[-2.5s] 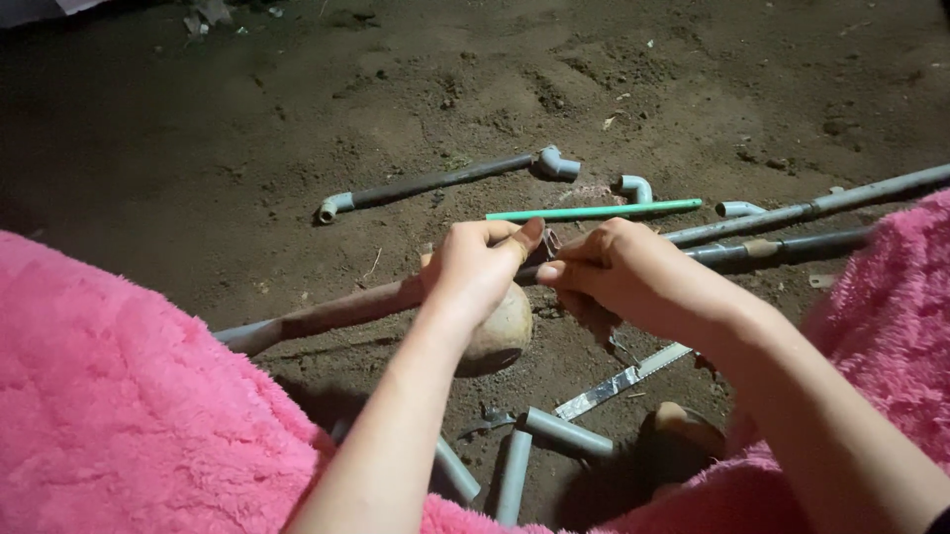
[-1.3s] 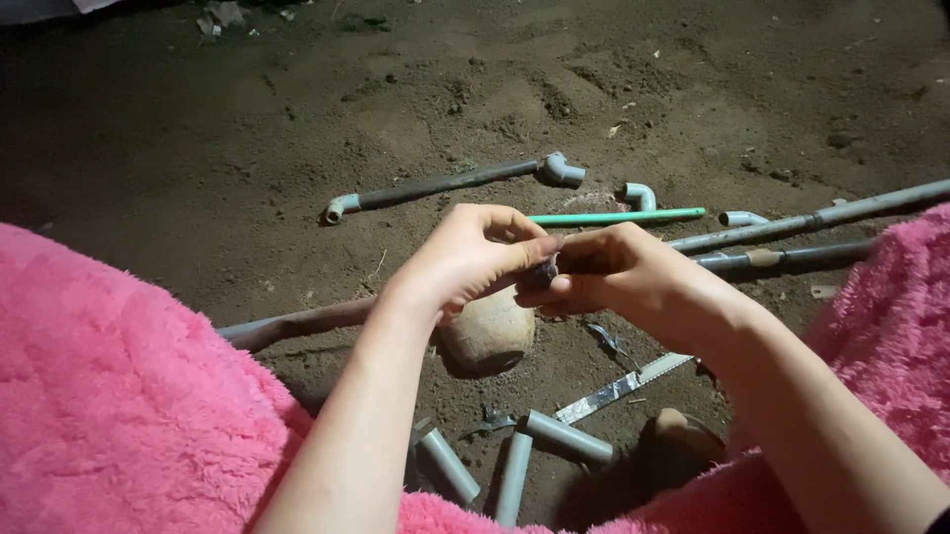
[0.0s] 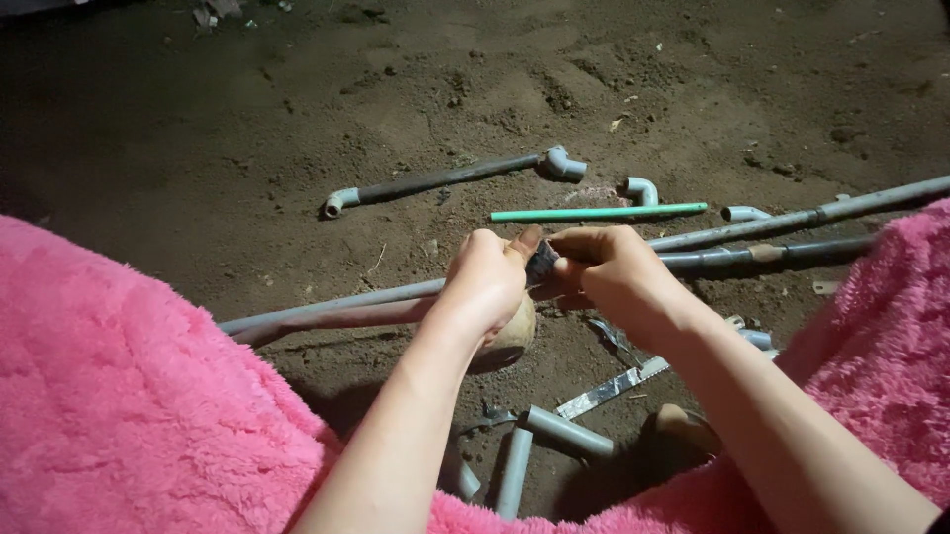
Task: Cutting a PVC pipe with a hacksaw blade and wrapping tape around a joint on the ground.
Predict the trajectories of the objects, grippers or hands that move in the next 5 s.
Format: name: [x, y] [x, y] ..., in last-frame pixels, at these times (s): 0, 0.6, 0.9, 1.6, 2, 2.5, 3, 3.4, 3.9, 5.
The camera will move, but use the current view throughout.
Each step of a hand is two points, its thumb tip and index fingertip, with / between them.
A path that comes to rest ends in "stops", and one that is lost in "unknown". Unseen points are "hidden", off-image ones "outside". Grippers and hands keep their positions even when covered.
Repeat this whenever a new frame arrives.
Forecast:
brown PVC pipe with black-taped end: [389, 311] [377, 310] [375, 307] [383, 309] [385, 308] [384, 308] [380, 308] [385, 305] [383, 306] [369, 310]
left hand: [536, 230]/[527, 267] [526, 251]/[529, 208] [521, 251]/[511, 191] [512, 240]/[490, 202] [513, 240]/[491, 206] [512, 239]/[495, 207] [556, 235]/[548, 230] [525, 209]/[530, 234] [506, 216]/[528, 234] [453, 203]/[468, 214]
right hand: [541, 268]/[526, 250] [530, 271]/[511, 243] [536, 268]/[513, 243] [524, 235]/[524, 234] [532, 248]/[533, 229] [532, 243]/[531, 229] [535, 243]/[549, 231] [519, 226]/[529, 233] [501, 231]/[500, 260] [490, 246]/[487, 272]

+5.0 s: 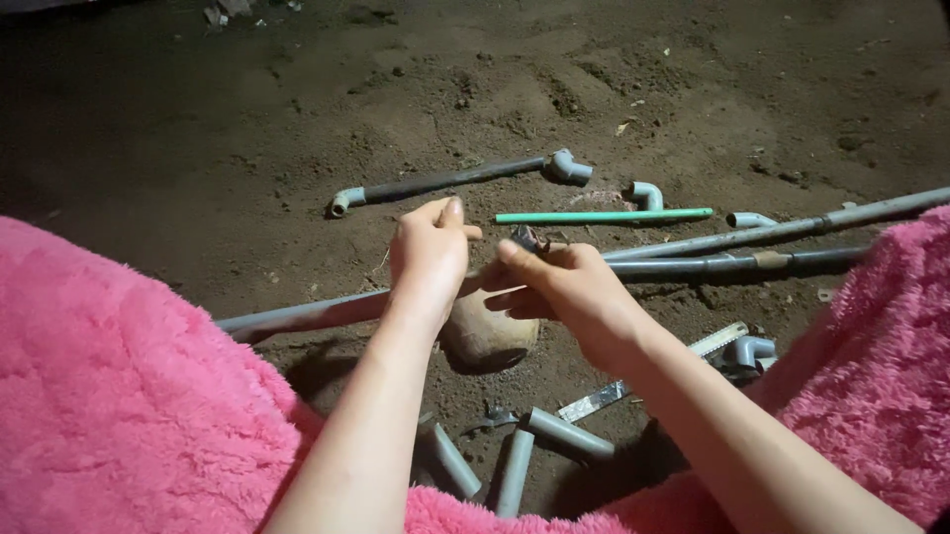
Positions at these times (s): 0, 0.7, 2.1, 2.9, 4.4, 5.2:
brown PVC pipe with black-taped end: [374, 307] [387, 288] [368, 293] [388, 296] [358, 292] [360, 293]
left hand: [459, 204]/[473, 215] [365, 264]/[369, 276] [493, 225]/[498, 251] [501, 255]/[522, 271] [435, 185]/[455, 241] [426, 190]/[456, 233]
right hand: [494, 246]/[491, 272] [522, 226]/[512, 258] [566, 180]/[536, 188] [574, 205]/[543, 230] [575, 249]/[580, 243] [496, 266]/[500, 264]

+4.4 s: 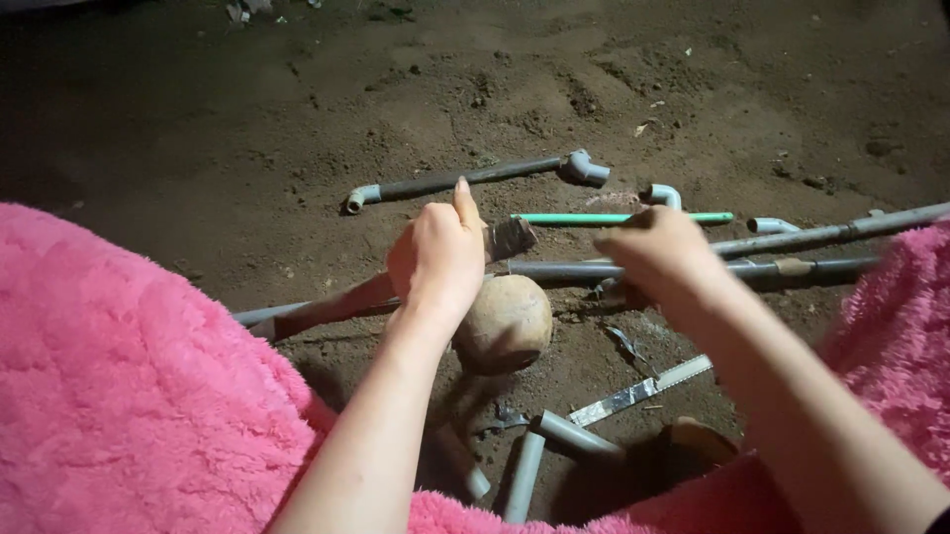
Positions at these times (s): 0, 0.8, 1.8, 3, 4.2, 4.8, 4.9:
brown PVC pipe with black-taped end: [377, 289] [379, 291] [385, 293] [363, 304] [372, 287] [375, 282] [369, 276]
left hand: [457, 184]/[474, 241] [447, 189]/[475, 233] [466, 194]/[479, 240] [490, 215]/[486, 269] [480, 213]/[483, 255] [500, 197]/[510, 249] [483, 187]/[489, 243]
right hand: [594, 251]/[600, 246] [516, 267]/[519, 265] [522, 271]/[519, 270] [509, 302]/[519, 284] [519, 237]/[512, 248] [567, 266]/[554, 274] [575, 275]/[559, 277]

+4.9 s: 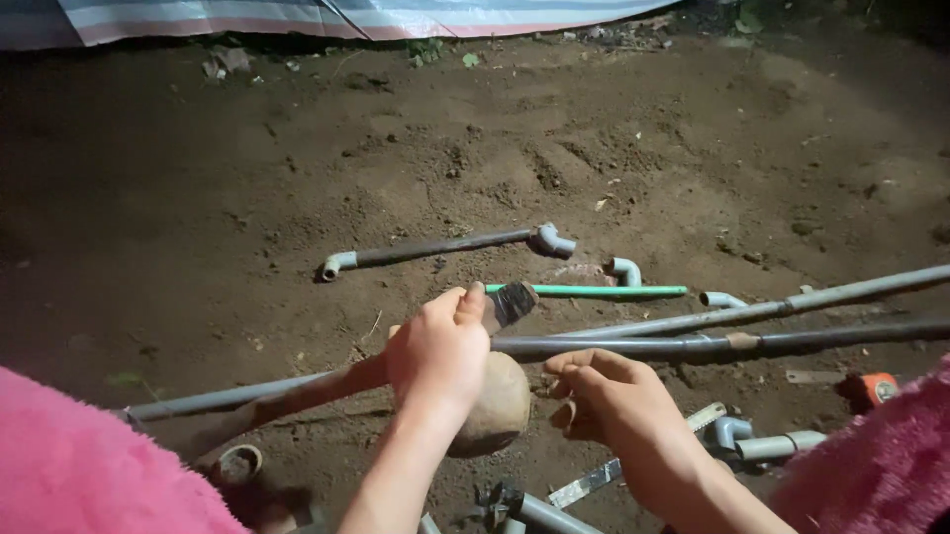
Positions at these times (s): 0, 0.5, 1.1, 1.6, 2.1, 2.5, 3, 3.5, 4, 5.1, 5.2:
brown PVC pipe with black-taped end: [365, 374] [378, 375] [376, 380] [381, 376] [380, 384] [387, 382] [390, 385] [382, 397] [385, 397] [383, 381] [383, 378]
left hand: [477, 287]/[482, 340] [490, 291]/[499, 329] [494, 307]/[497, 338] [494, 296]/[493, 334] [534, 349]/[529, 319] [501, 349]/[528, 323] [500, 357]/[530, 340] [511, 380]/[540, 344] [518, 386]/[538, 375] [508, 344]/[526, 348] [506, 337]/[523, 343]
right hand: [562, 370]/[547, 370] [540, 319]/[551, 317] [540, 320]/[542, 344] [540, 322]/[545, 328] [548, 327]/[563, 353] [545, 341]/[564, 365] [548, 359]/[563, 374] [545, 356]/[564, 399] [548, 357]/[558, 397] [517, 343]/[541, 306] [523, 340]/[525, 303]

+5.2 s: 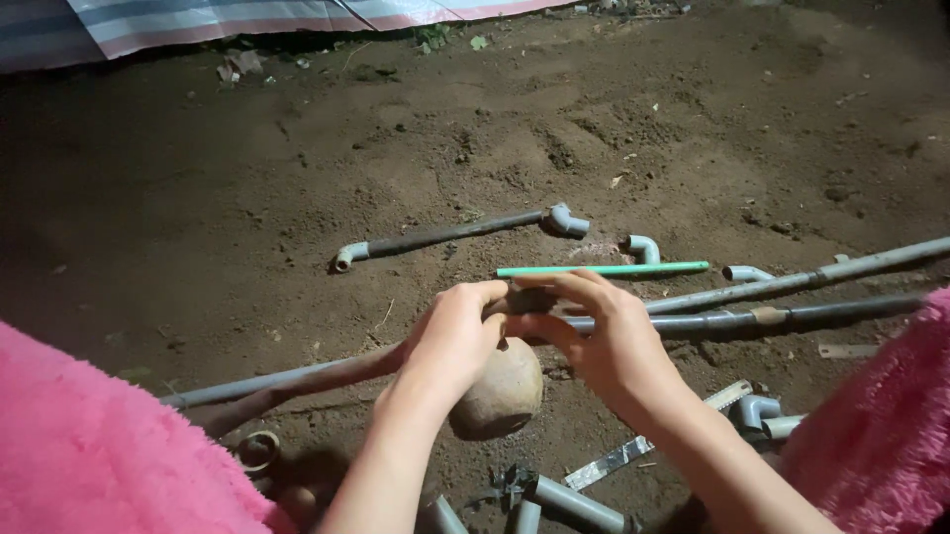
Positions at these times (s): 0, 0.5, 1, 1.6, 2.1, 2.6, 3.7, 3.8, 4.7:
brown PVC pipe with black-taped end: [377, 363] [368, 372] [367, 394] [370, 363] [370, 365] [372, 387] [373, 394] [376, 385] [375, 363]
left hand: [503, 319]/[522, 324] [505, 337]/[531, 335] [514, 394]/[544, 392] [519, 301]/[518, 311] [515, 322]/[526, 330] [521, 355]/[541, 349] [541, 344]/[544, 369] [539, 332]/[541, 350] [501, 324]/[520, 280]
right hand: [516, 319]/[519, 282] [531, 305]/[524, 307] [545, 317]/[547, 332] [543, 285]/[528, 281] [545, 297]/[528, 283] [552, 320]/[552, 318] [562, 323]/[561, 340] [561, 306]/[558, 309] [530, 301]/[543, 289]

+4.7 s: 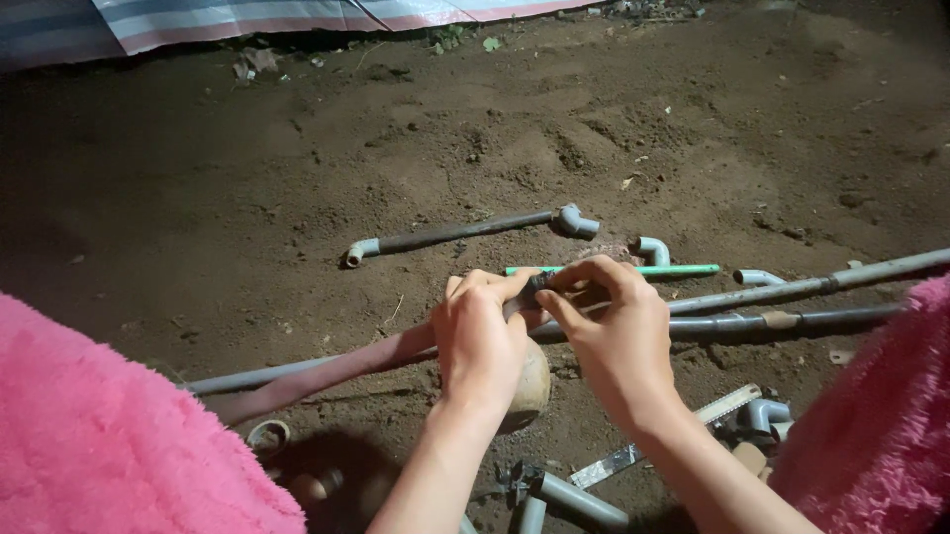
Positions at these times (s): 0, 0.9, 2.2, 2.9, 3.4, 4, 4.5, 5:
left hand: [510, 317]/[531, 275] [531, 319]/[539, 286] [519, 308]/[525, 266] [532, 309]/[546, 266] [516, 259]/[511, 235] [487, 233]/[515, 264] [514, 255]/[524, 256] [525, 280]/[534, 291]
right hand: [540, 295]/[553, 283] [552, 292]/[560, 282] [554, 286]/[565, 279] [552, 273]/[557, 267] [540, 262]/[540, 254] [533, 277]/[544, 260] [534, 283]/[537, 256] [536, 288]/[539, 260]

